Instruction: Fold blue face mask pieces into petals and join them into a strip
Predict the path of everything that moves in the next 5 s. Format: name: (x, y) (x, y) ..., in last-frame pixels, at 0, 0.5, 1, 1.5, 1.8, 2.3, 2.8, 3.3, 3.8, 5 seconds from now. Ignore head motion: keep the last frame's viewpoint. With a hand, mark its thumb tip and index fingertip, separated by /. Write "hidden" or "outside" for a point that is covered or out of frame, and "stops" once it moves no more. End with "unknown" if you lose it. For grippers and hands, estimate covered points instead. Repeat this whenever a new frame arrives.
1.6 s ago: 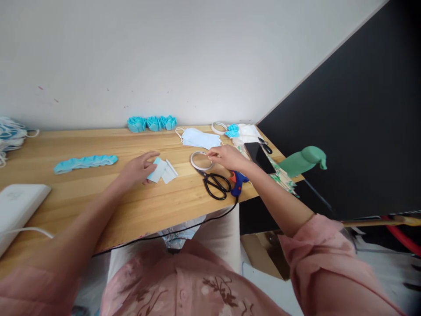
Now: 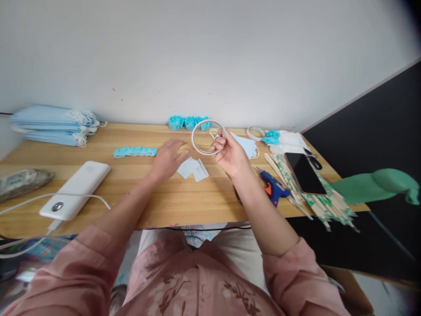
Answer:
white tape roll: (209, 138) (201, 153) (198, 143) (200, 154) (194, 155) (200, 138) (201, 138) (200, 141) (196, 147) (191, 136)
black-handled scissors: (237, 193) (237, 193) (237, 193) (237, 193) (237, 193) (237, 193) (237, 193) (237, 193) (237, 193) (198, 161)
left hand: (188, 152)/(189, 146) (191, 152)/(193, 161) (184, 147)/(186, 158) (191, 154)/(194, 162) (191, 155)/(191, 162) (185, 147)/(188, 146) (187, 150)/(189, 148) (190, 154)/(188, 155) (186, 145)/(179, 148) (173, 136)/(175, 139)
right hand: (224, 124)/(218, 134) (213, 132)/(209, 144) (219, 134)/(207, 141) (209, 144)/(206, 154) (201, 152)/(197, 156) (197, 152)/(196, 151) (196, 151)/(195, 151) (194, 152)/(193, 151) (226, 159)/(224, 150) (200, 161)/(190, 159)

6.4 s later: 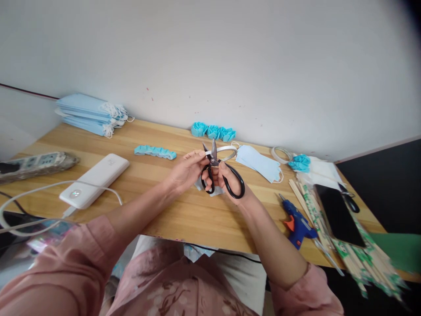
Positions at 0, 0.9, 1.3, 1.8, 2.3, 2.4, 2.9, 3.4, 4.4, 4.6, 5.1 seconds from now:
white tape roll: (224, 154) (228, 161) (221, 153) (213, 143) (220, 147) (220, 147) (221, 148) (216, 145) stops
black-handled scissors: (219, 172) (223, 173) (226, 180) (223, 179) (223, 180) (224, 180) (224, 181) (224, 181) (224, 180) (224, 180) (222, 188)
left hand: (209, 152)/(206, 161) (206, 153)/(202, 161) (210, 154)/(207, 148) (206, 151)/(203, 151) (211, 158)/(206, 156) (212, 159)/(207, 156) (212, 160)/(206, 157) (208, 156)/(205, 154) (207, 154)/(205, 153) stops
right hand: (221, 161)/(204, 167) (220, 162)/(203, 167) (243, 179)/(204, 181) (219, 173)/(203, 175) (218, 173)/(202, 175) (218, 173)/(202, 175) (218, 174)/(202, 175) (216, 175)/(202, 177) (215, 176)/(202, 176) (211, 178)/(202, 176) (225, 196)/(197, 183)

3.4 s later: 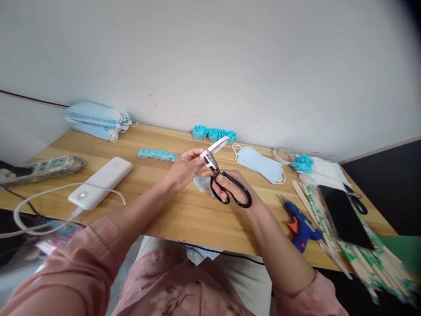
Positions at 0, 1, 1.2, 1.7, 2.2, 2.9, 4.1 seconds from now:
white tape roll: (216, 147) (216, 146) (214, 146) (215, 146) (222, 150) stops
right hand: (216, 176)/(203, 178) (215, 177)/(203, 177) (211, 179)/(203, 177) (224, 196)/(198, 184) (220, 175)/(212, 175) (223, 172)/(214, 174) (225, 177)/(213, 178)

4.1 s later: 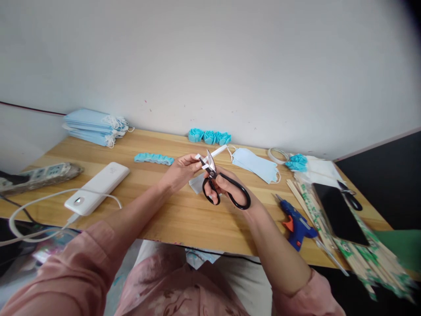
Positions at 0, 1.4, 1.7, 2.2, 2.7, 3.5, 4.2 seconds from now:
white tape roll: (216, 153) (213, 159) (205, 148) (212, 151) stops
right hand: (217, 177)/(206, 179) (215, 174)/(218, 162) (208, 187)/(202, 178) (210, 182)/(200, 183) (213, 180)/(202, 181) stops

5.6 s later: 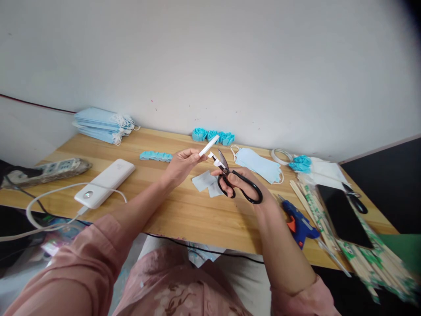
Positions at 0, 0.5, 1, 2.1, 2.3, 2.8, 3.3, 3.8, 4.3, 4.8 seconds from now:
white tape roll: (209, 146) (210, 147) (208, 147) (208, 146) (207, 147) (207, 145) (208, 147) (214, 150) stops
black-handled scissors: (233, 177) (233, 179) (230, 179) (229, 180) (231, 180) (232, 180) (229, 180) (225, 181) (221, 180) (221, 179)
right hand: (227, 176)/(212, 179) (225, 177)/(211, 180) (224, 178)/(211, 183) (223, 180)/(212, 186) (225, 180)/(211, 183) (226, 177)/(211, 181) (223, 177)/(210, 182) (219, 178)/(207, 184) (218, 174)/(204, 179) (217, 173)/(204, 178)

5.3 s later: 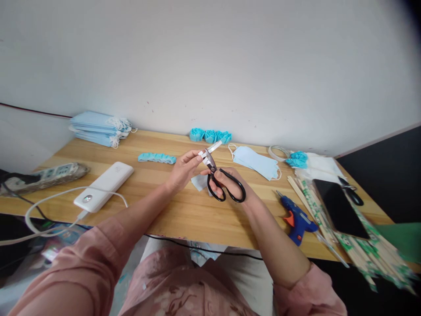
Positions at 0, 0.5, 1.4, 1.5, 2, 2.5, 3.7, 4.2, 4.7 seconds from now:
white tape roll: (212, 149) (212, 149) (210, 148) (210, 148) (209, 151) (208, 150) (245, 179) stops
black-handled scissors: (219, 177) (220, 178) (214, 184) (221, 178) (232, 170) (232, 170) (274, 207) (306, 219) (282, 219)
left hand: (203, 156)/(203, 156) (203, 156)/(203, 157) (203, 156)/(205, 156) (203, 155)/(204, 156) (199, 156)/(198, 161) (199, 154)/(199, 160) (247, 188)/(247, 185) (226, 244)/(236, 236) (215, 237)/(221, 239)
right hand: (214, 172)/(201, 176) (213, 170)/(201, 176) (207, 188)/(197, 182) (220, 180)/(200, 175) (245, 158)/(217, 162) (241, 160)/(214, 163) (280, 204)/(270, 200) (365, 234)/(296, 211) (298, 216)/(273, 213)

